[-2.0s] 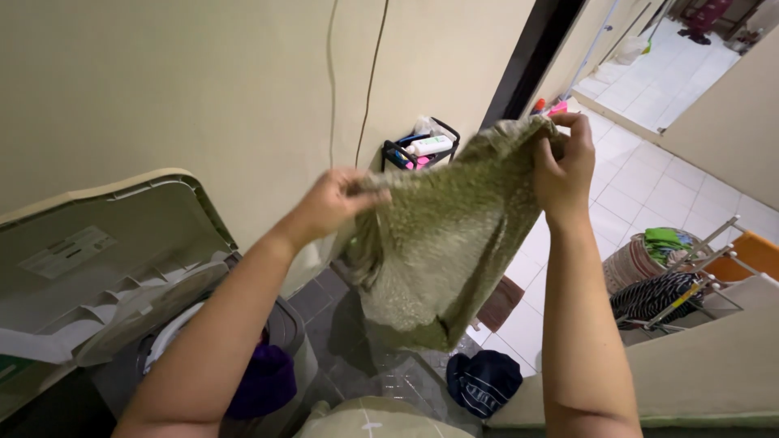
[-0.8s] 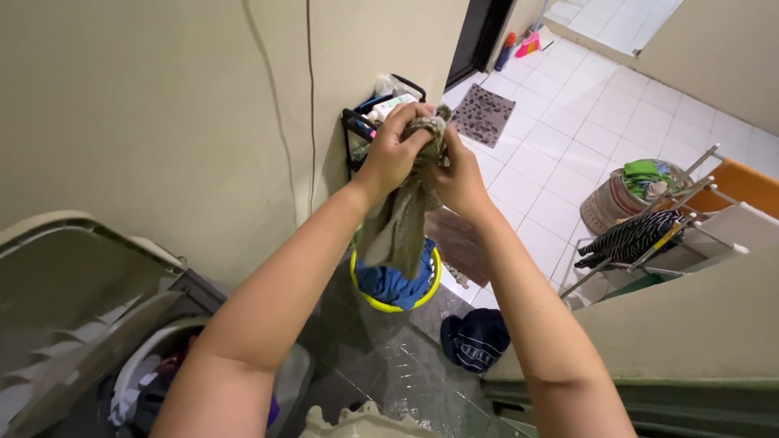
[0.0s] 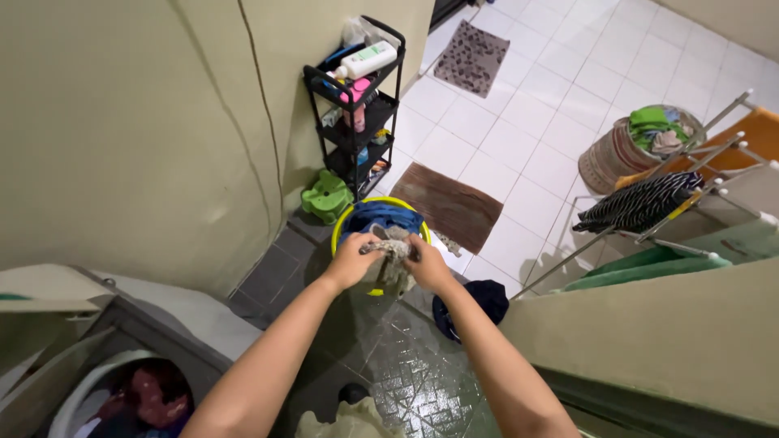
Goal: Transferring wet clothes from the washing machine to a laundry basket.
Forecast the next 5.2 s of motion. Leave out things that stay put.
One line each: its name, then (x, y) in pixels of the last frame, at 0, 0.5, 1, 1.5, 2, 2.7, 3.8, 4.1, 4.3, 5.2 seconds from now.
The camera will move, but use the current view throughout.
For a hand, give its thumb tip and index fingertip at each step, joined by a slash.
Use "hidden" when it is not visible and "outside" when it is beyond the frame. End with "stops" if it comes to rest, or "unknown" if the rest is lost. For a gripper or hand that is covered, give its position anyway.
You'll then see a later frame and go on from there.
olive patterned garment: (392, 258) (394, 252) (366, 256) stops
left hand: (383, 255)/(381, 246) (394, 230)/(381, 203) (361, 208)/(347, 186) (126, 324)/(126, 281) outside outside outside outside outside outside
right hand: (403, 263)/(404, 246) (412, 235)/(409, 211) (381, 230)/(387, 201) (153, 311)/(140, 272) outside outside outside outside outside outside

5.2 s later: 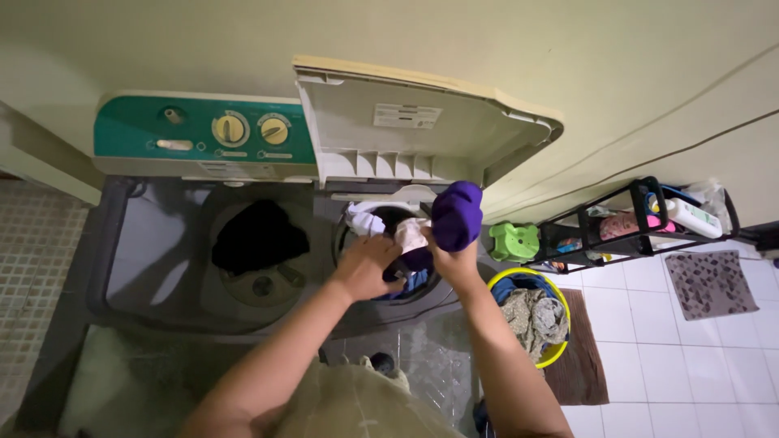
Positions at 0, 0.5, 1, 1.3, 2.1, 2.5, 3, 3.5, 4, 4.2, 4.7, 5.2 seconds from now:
purple pants: (453, 221) (419, 246) (402, 250) (389, 260) (399, 263) (410, 247) (506, 220) (586, 267) (686, 367) (708, 396) (607, 385) (573, 370)
left hand: (403, 278)/(398, 256) (393, 291)/(397, 284) (389, 293)/(392, 283) (388, 289)/(386, 273) (370, 313)/(364, 299) (383, 300)/(369, 292) (412, 275)/(412, 251) (477, 174)/(525, 223) (670, 352)/(687, 348) (728, 383)/(751, 364) (662, 367)/(698, 351) (647, 353)/(652, 347)
right hand: (422, 230)/(431, 225) (435, 258)/(440, 232) (418, 274)/(428, 256) (400, 295)/(419, 280) (409, 279)/(435, 268) (417, 257)/(430, 244) (516, 252)/(528, 218) (600, 298)/(634, 270) (718, 398)/(737, 388) (764, 430)/outside (694, 407)/(720, 403) (634, 373)/(667, 352)

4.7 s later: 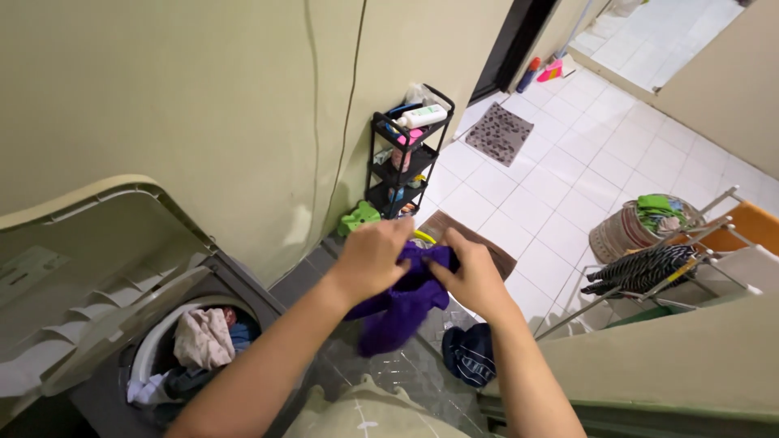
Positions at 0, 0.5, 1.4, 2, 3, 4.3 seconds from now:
purple pants: (402, 298) (372, 314) (368, 291) (354, 303) (342, 307) (342, 302)
left hand: (404, 259)/(410, 228) (388, 260)/(391, 250) (341, 269)/(335, 239) (326, 260)/(328, 243) (322, 270)/(318, 257) (338, 280)/(332, 254)
right hand: (432, 271)/(439, 254) (378, 290)/(392, 251) (376, 262)/(371, 257) (363, 273)/(361, 261) (352, 284)/(348, 257) (354, 289)/(352, 256)

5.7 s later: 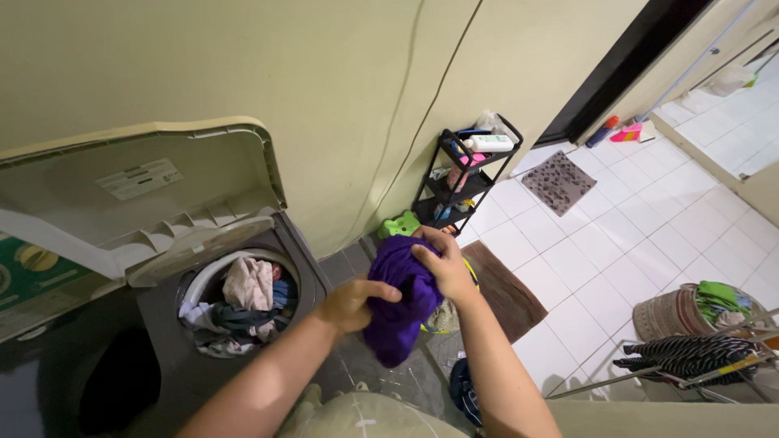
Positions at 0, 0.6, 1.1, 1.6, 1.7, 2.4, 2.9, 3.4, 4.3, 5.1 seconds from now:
purple pants: (399, 298) (384, 266) (375, 249) (380, 238) (381, 237) (404, 287) (422, 300) (440, 300) (407, 303) (415, 287)
left hand: (399, 299)/(409, 275) (402, 246)/(395, 244) (334, 200)/(328, 201) (300, 175)/(323, 189) (301, 171)/(328, 188) (447, 255)/(434, 231) (415, 271)/(411, 254) (434, 280)/(424, 263) (426, 283)/(427, 253) (409, 266)/(413, 248)
right hand: (413, 252)/(408, 251) (423, 250)/(431, 248) (529, 235)/(527, 229) (506, 271)/(519, 271) (513, 279)/(522, 278) (459, 299)/(489, 267) (455, 281)/(448, 253) (455, 277)/(459, 242) (430, 285)/(434, 262) (421, 290)/(430, 262)

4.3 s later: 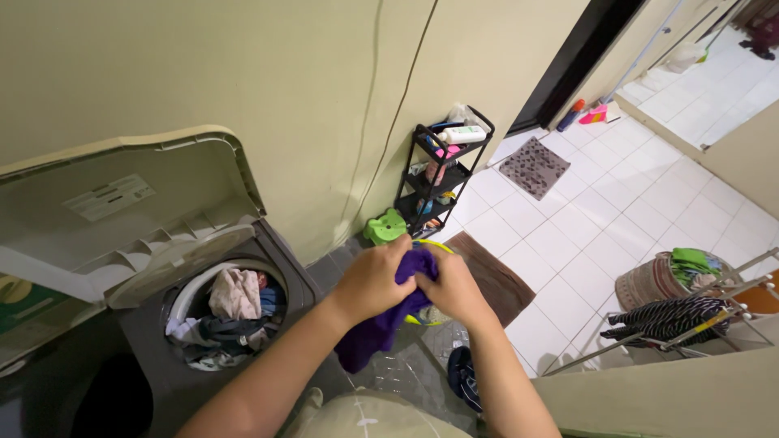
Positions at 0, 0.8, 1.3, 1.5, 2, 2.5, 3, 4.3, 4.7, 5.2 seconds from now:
purple pants: (392, 304) (399, 288) (391, 294) (392, 294) (391, 289) (397, 287) (398, 281) (379, 273) (387, 280) (378, 280)
left hand: (409, 282)/(408, 253) (391, 268)/(394, 249) (382, 266)/(384, 259) (381, 267)/(381, 260) (381, 267)/(384, 254) (379, 257)/(382, 250) (379, 258)/(383, 245) (387, 256)/(370, 260) (378, 240)/(380, 237) (385, 261)/(363, 253)
right hand: (413, 284)/(415, 261) (405, 290)/(412, 262) (398, 290)/(406, 256) (404, 284)/(410, 258) (398, 290)/(406, 264) (396, 282)/(402, 257) (405, 282)/(405, 262) (390, 303)/(389, 272) (382, 304)/(387, 275) (390, 296)/(392, 271)

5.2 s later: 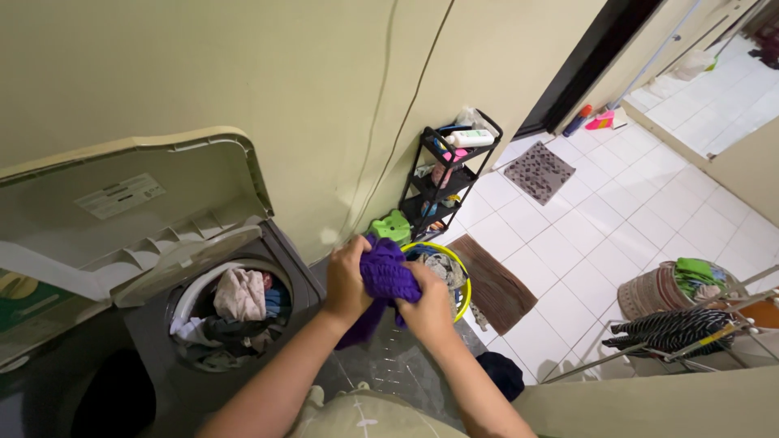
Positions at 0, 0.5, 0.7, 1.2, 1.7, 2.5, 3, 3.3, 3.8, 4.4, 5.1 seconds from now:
purple pants: (385, 280) (395, 287) (397, 305) (396, 313) (390, 316) (378, 284) (383, 303) (383, 279) (382, 267) (441, 308) (499, 294)
left hand: (392, 260)/(370, 252) (380, 254)/(386, 240) (393, 285)/(394, 270) (410, 309)/(407, 293) (397, 310)/(399, 293) (392, 280)/(389, 259) (386, 310)/(390, 287) (376, 248)/(372, 245) (349, 210)/(333, 223) (458, 286)/(434, 277) (489, 290)/(475, 259)
right hand: (396, 296)/(399, 271) (395, 301)/(408, 282) (407, 300)/(412, 274) (421, 277)/(421, 245) (405, 276)/(409, 251) (403, 272)/(407, 264) (427, 260)/(434, 257) (478, 263)/(482, 245) (549, 277)/(554, 271) (476, 289)/(475, 265) (532, 284)/(530, 251)

